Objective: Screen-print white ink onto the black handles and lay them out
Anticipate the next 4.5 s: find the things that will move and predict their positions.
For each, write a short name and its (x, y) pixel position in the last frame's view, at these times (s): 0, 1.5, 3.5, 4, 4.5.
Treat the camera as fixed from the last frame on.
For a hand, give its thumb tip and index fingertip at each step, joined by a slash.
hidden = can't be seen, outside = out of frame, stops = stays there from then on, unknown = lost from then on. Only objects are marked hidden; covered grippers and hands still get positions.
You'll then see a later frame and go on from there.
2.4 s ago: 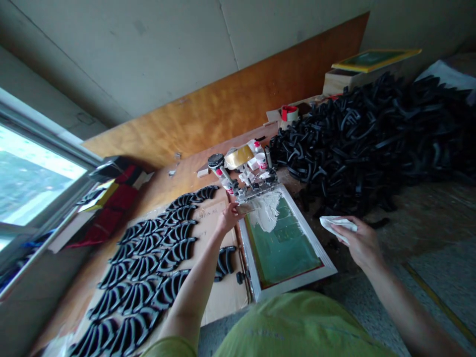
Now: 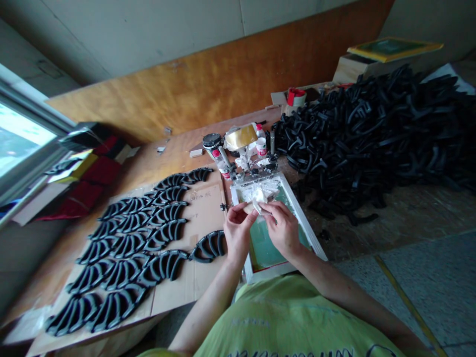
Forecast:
white wiping cloth: (260, 198) (272, 199) hidden hidden (270, 203)
small wooden squeegee: (251, 207) hidden hidden hidden (248, 198)
right hand: (266, 212)/(256, 207) (279, 197)/(276, 198) unknown

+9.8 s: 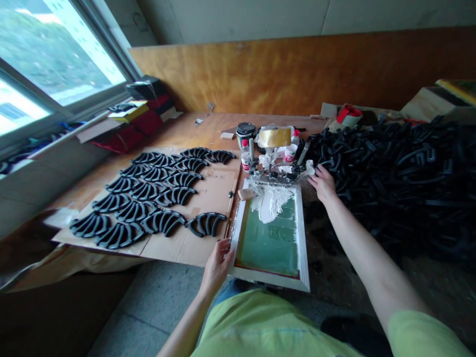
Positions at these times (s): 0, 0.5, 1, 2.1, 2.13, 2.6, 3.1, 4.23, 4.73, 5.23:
small wooden squeegee: (247, 193) (247, 193) (247, 193) (247, 193) (247, 193) (247, 193) (247, 193) (257, 186) (269, 195) (266, 205)
hinged green printing screen: (269, 233) (270, 233) (278, 216) (284, 180) (285, 180) (288, 181) (275, 221) (271, 232) (269, 231) (274, 223)
black curved handle: hidden hidden hidden (313, 231) (306, 227) (271, 214) hidden hidden hidden hidden
left hand: (233, 248)/(230, 241) (230, 242)/(231, 232) (214, 205)/(228, 204) (215, 180)/(218, 189) (215, 180)/(218, 189) (214, 176)/(224, 185) (214, 211)/(228, 213) (233, 241)/(233, 228) (236, 242)/(234, 228) unknown
right hand: (311, 176)/(314, 166) (321, 209)/(321, 207) (319, 218)/(320, 215) (310, 233)/(307, 227) (305, 230)/(302, 224) (274, 218)/(270, 214) (314, 205)/(306, 202) (267, 189)/(269, 187) (273, 198)/(272, 198) (271, 212)/(269, 215)

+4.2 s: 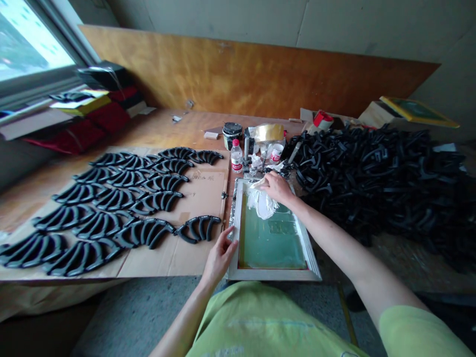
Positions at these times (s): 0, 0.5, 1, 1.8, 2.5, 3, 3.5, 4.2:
small wooden squeegee: (260, 183) (268, 192) (266, 202) (268, 162) stops
hinged green printing screen: (270, 228) (267, 228) (273, 219) (286, 201) (301, 177) stops
black curved handle: hidden hidden hidden hidden (262, 215) (175, 248) (174, 245) (176, 241)
black curved handle: hidden hidden hidden hidden hidden (305, 203) (311, 203) (266, 211)
right hand: (264, 187)/(265, 184) (269, 195)/(268, 195) (270, 208)/(268, 211) (309, 174)/(307, 172) (267, 223)/(268, 221) (300, 207)/(305, 201) (304, 201)/(310, 198) (272, 213)/(266, 210)

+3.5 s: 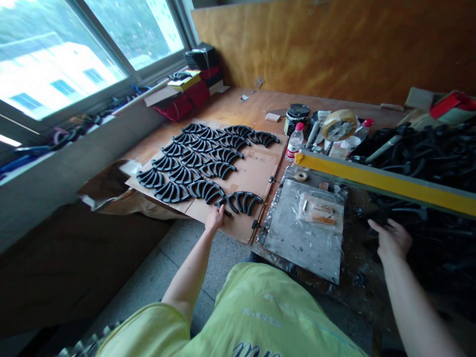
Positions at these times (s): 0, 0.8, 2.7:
black curved handle: (381, 222) (314, 209) (323, 211)
left hand: (224, 206)/(223, 214) (233, 213)/(229, 207) (246, 209)/(243, 207)
right hand: (371, 216)/(383, 215) (322, 215)/(315, 208) (247, 210)/(247, 208)

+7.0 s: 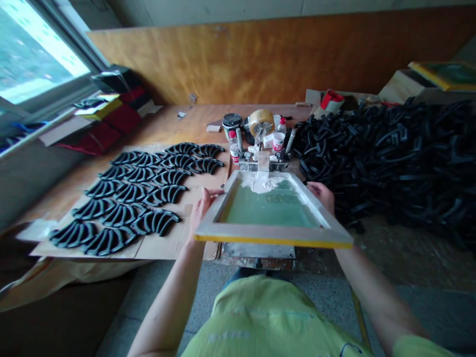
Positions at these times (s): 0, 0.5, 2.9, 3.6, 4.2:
small wooden squeegee: (263, 162) (263, 178) (260, 162) (260, 162) (255, 199)
hinged green printing screen: (268, 206) (266, 218) (278, 174) (270, 214) (268, 218)
left hand: (212, 191)/(222, 194) (234, 221)/(231, 212) (210, 221)/(204, 227) (217, 196)/(229, 196) (234, 217)/(232, 210)

